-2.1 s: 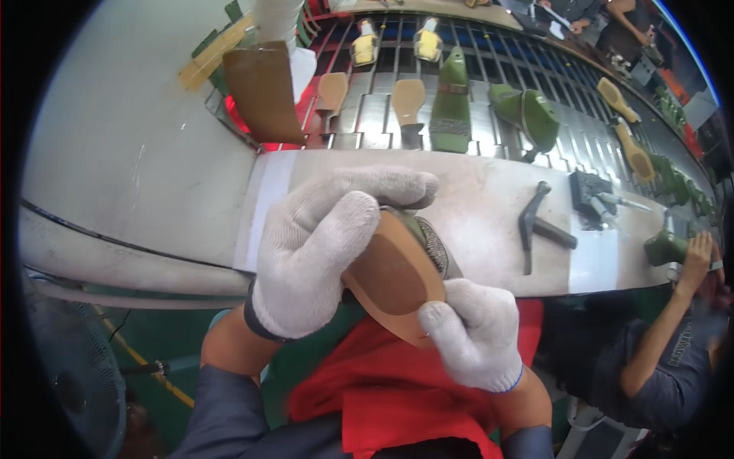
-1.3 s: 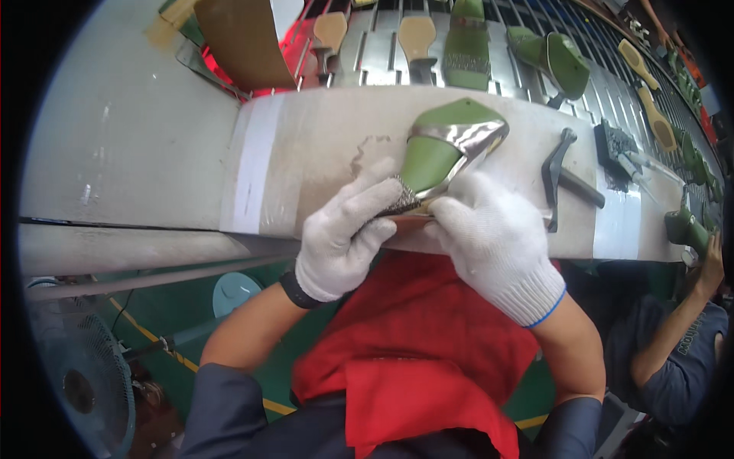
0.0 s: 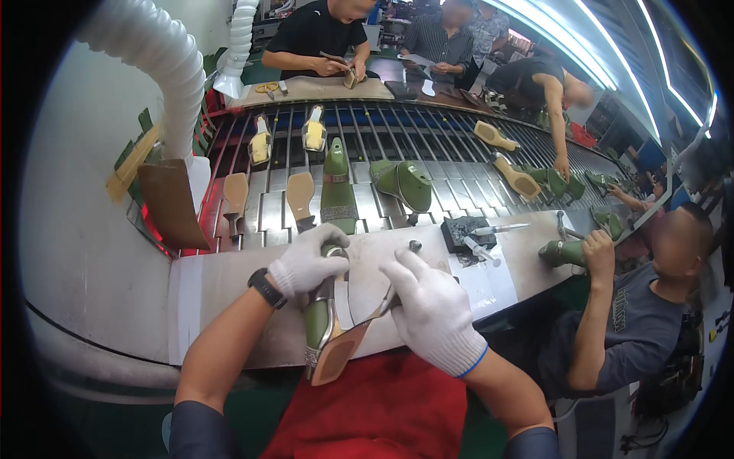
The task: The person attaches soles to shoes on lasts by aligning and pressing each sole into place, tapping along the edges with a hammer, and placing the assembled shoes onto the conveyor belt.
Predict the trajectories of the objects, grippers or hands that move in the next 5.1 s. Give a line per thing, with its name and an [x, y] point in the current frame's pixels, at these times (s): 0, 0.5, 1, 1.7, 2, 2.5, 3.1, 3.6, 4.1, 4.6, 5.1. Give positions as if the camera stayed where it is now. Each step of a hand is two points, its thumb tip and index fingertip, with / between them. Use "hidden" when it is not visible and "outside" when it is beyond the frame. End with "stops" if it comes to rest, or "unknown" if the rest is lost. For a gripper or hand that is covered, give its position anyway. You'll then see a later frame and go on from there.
silver heeled sandal with tan sole on green last: [335, 316] [309, 324] [301, 320] [299, 328] [313, 330] [320, 325] [323, 326] [326, 327] [324, 326] [300, 325] [296, 331]
left hand: [343, 260]/[344, 240] [297, 252]/[331, 269] [287, 252]/[327, 274] [285, 252]/[305, 261] [313, 244]/[336, 261] [323, 239]/[338, 247] [330, 250]/[342, 249] [328, 248]/[341, 245] [326, 281]/[327, 244] [308, 359]/[279, 313] [296, 354]/[287, 307]
right hand: [400, 298]/[390, 274] [333, 322]/[322, 301] [323, 321]/[307, 299] [323, 286]/[323, 284] [317, 299]/[339, 300] [319, 267]/[339, 264] [318, 292]/[330, 275] [328, 307]/[345, 300] [315, 307]/[334, 287] [318, 331]/[306, 288] [309, 343]/[304, 296]

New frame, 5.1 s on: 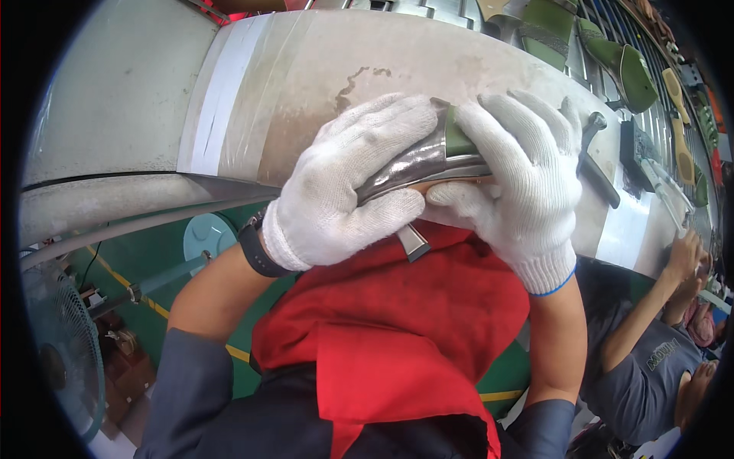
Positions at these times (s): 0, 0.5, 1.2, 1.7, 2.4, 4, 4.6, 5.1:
silver heeled sandal with tan sole on green last: [424, 158] [437, 151] [442, 145] [449, 157] [474, 152] [485, 161] [470, 164] [453, 154]
black cobbler's hammer: [589, 157] [589, 157] [589, 157] [589, 157] [571, 167] [574, 243] [469, 268] [471, 269]
left hand: [407, 197]/[424, 113] [401, 186]/[431, 120] [407, 197]/[437, 126] [441, 183]/[465, 101] [475, 183]/[517, 100] [482, 195]/[529, 117] [465, 188]/[520, 116] [443, 148]/[475, 112]
right hand: [437, 187]/[469, 107] [438, 192]/[460, 119] [449, 199]/[465, 125] [480, 182]/[502, 114] [581, 178]/[581, 137] [525, 224]/[547, 180] [433, 231]/[463, 196] [433, 242]/[459, 196]

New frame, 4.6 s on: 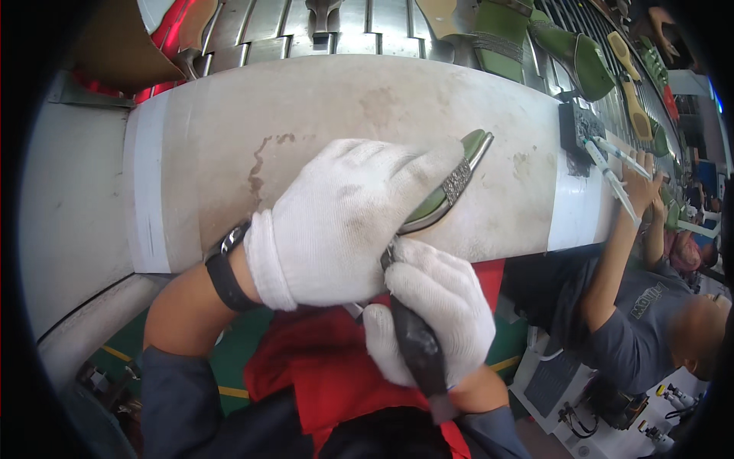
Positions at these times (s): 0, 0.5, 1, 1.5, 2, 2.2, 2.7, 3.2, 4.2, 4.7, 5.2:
silver heeled sandal with tan sole on green last: [401, 218] [384, 212] [377, 215] [401, 221] [396, 203] [415, 114] [446, 234] [352, 289] [322, 216] [324, 216] [331, 219]
black cobbler's hammer: [415, 327] [419, 323] [391, 337] [534, 262] [527, 169] [529, 212] [621, 376] [517, 380] [440, 380] [450, 360] [476, 290]
left hand: [401, 239]/[446, 157] [372, 209]/[399, 159] [375, 207]/[403, 161] [422, 230]/[437, 129] [422, 214]/[425, 116] [502, 202]/outside [516, 262]/[629, 192] [425, 353]/[395, 360] [360, 273]/[359, 281] [365, 274]/[357, 282] [368, 286]/[364, 300]
right hand: [378, 297]/[396, 267] [382, 300]/[393, 266] [358, 307]/[355, 281] [512, 242]/[520, 208] [511, 132]/[498, 125] [512, 180]/[500, 171] [607, 426]/[628, 322] [475, 396]/[503, 361] [387, 375]/[388, 359] [425, 387]/[441, 334] [429, 295]/[425, 260]

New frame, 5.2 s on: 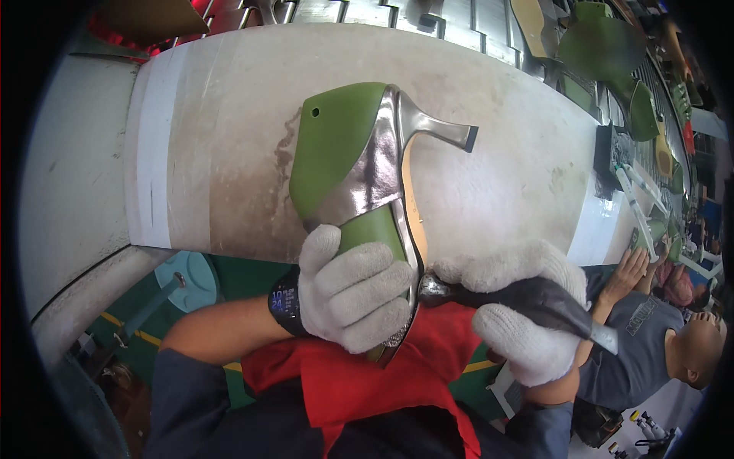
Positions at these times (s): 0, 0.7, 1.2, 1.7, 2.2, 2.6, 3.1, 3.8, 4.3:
silver heeled sandal with tan sole on green last: [367, 207] [370, 208] [359, 206] [364, 217] [337, 192] outside outside stops
black cobbler's hammer: [518, 304] [503, 188] [513, 233] [515, 266] [502, 203] stops
loose tan sole with heel: [531, 28] [531, 28] [531, 28] [531, 28] [531, 28] [531, 28] [545, 21] outside [591, 37]
left hand: [398, 281]/[401, 301] [410, 299]/[407, 315] [400, 278]/[393, 290] [406, 290]/[398, 242] [152, 136]/[251, 76] [348, 239]/[343, 179] [344, 245]/[348, 196] [327, 257]/[325, 220] [319, 223]/[302, 152]
right hand: [479, 307]/[478, 270] [451, 187]/[446, 150] [464, 239]/[450, 215] [483, 249]/[490, 221] [511, 203]/[392, 128] outside [540, 43]/[548, 35] outside [594, 10]/[569, 4]

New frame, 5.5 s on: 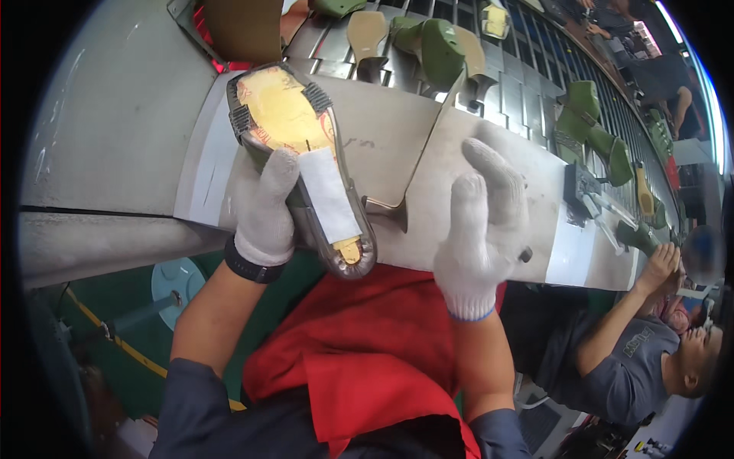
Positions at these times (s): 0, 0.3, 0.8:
loose tan sole with heel: [427, 155] [436, 168] [444, 161]
soleless sandal on green last with yellow underside: [302, 166] [291, 172] [286, 170]
left hand: [275, 136]/[302, 123] [257, 152]/[292, 132] [268, 149]/[292, 126]
right hand: [456, 158]/[477, 135] [449, 199]/[449, 173] [396, 169]/[399, 193]

